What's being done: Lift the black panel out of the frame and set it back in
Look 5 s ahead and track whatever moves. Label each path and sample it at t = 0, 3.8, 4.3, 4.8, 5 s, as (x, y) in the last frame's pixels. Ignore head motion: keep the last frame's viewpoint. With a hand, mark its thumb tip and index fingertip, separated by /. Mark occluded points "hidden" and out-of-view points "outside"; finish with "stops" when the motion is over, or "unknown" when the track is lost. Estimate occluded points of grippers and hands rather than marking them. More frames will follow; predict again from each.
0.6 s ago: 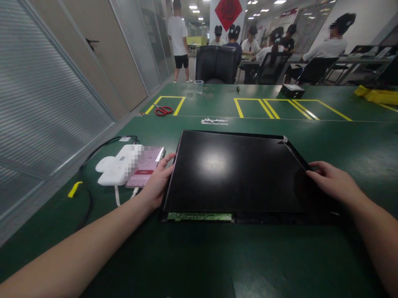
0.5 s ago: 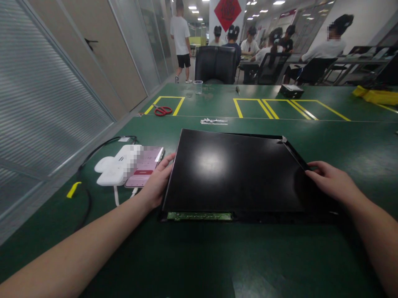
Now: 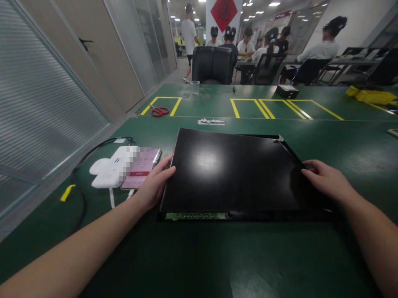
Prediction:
black glossy panel: (233, 168) (340, 146) (302, 143) (246, 163) (228, 163)
left hand: (181, 167)/(186, 152) (193, 193)/(199, 179) (182, 175)/(181, 152) (169, 164)/(177, 154) (164, 162)/(169, 150)
right hand: (302, 170)/(301, 166) (364, 165)/(376, 164) (358, 162)/(367, 158) (326, 163)/(326, 167) (321, 165)/(309, 161)

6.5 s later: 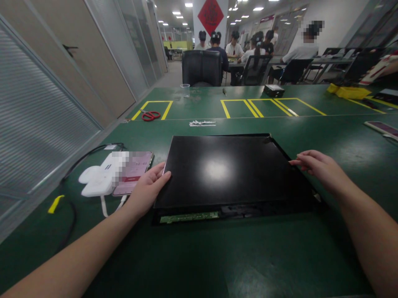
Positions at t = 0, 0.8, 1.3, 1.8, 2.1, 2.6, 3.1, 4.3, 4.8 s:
right hand: (294, 156)/(296, 159) (291, 163)/(289, 163) stops

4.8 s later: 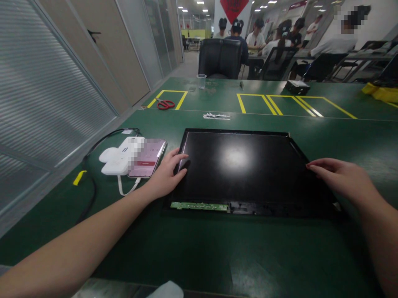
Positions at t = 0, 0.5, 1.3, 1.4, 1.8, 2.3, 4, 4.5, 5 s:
black glossy panel: (243, 166) (243, 165) (241, 164) (240, 163) (239, 163) (237, 162) hidden (350, 146) (339, 141)
left hand: (184, 169)/(189, 158) (185, 169)/(188, 159) (179, 161)/(185, 151) (179, 159)/(183, 146) (184, 161)/(177, 148) (177, 151)/(189, 147) (190, 169)/(192, 155) (191, 174)/(195, 162) (191, 174)/(195, 165)

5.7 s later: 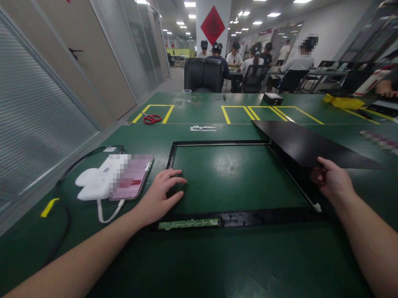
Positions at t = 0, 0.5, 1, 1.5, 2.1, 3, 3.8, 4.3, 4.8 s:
black glossy panel: (308, 145) (289, 146) (277, 147) (282, 144) (249, 167) stops
left hand: (182, 192)/(186, 184) (182, 192)/(187, 184) (182, 192)/(187, 184) (177, 183)/(177, 167) (158, 165)/(163, 158) (162, 166)/(167, 161) (165, 168)/(171, 163) (166, 170)/(172, 163) (167, 171)/(173, 165)
right hand: (313, 160)/(320, 166) (304, 161)/(320, 176) (306, 162)/(303, 156) (332, 164)/(335, 144) (334, 168)/(338, 166) (320, 165)/(308, 153) (314, 166)/(299, 154) (315, 165)/(301, 150) (314, 166)/(305, 153)

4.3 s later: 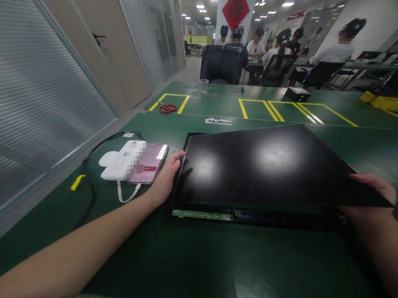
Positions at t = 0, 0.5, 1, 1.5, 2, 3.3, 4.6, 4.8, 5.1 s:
black glossy panel: (264, 166) (266, 167) (256, 169) (249, 169) (244, 172) stops
left hand: (181, 160)/(187, 154) (182, 161)/(187, 155) (195, 177)/(194, 166) (193, 177)/(193, 169) (192, 178)/(193, 169) (191, 178)/(193, 169) (185, 174)/(187, 166) (180, 172)/(187, 165) (180, 170)/(186, 159)
right hand: (347, 172)/(331, 153) (346, 173)/(336, 158) (331, 179)/(320, 165) (328, 175)/(320, 165) (326, 175)/(321, 164) (316, 174)/(311, 166) (316, 177)/(309, 173) stops

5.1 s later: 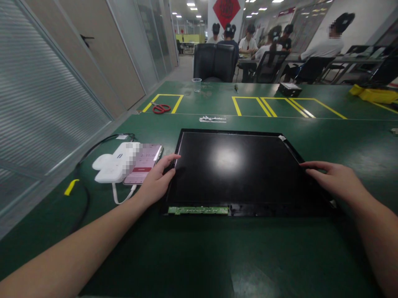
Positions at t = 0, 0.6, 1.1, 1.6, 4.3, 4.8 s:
black glossy panel: (239, 166) (237, 165) (237, 165) (237, 165) hidden (344, 142)
left hand: (175, 169)/(181, 158) (177, 167)/(172, 156) (175, 165)/(172, 156) (181, 164)/(176, 154) (185, 174)/(184, 151) (192, 184)/(196, 169)

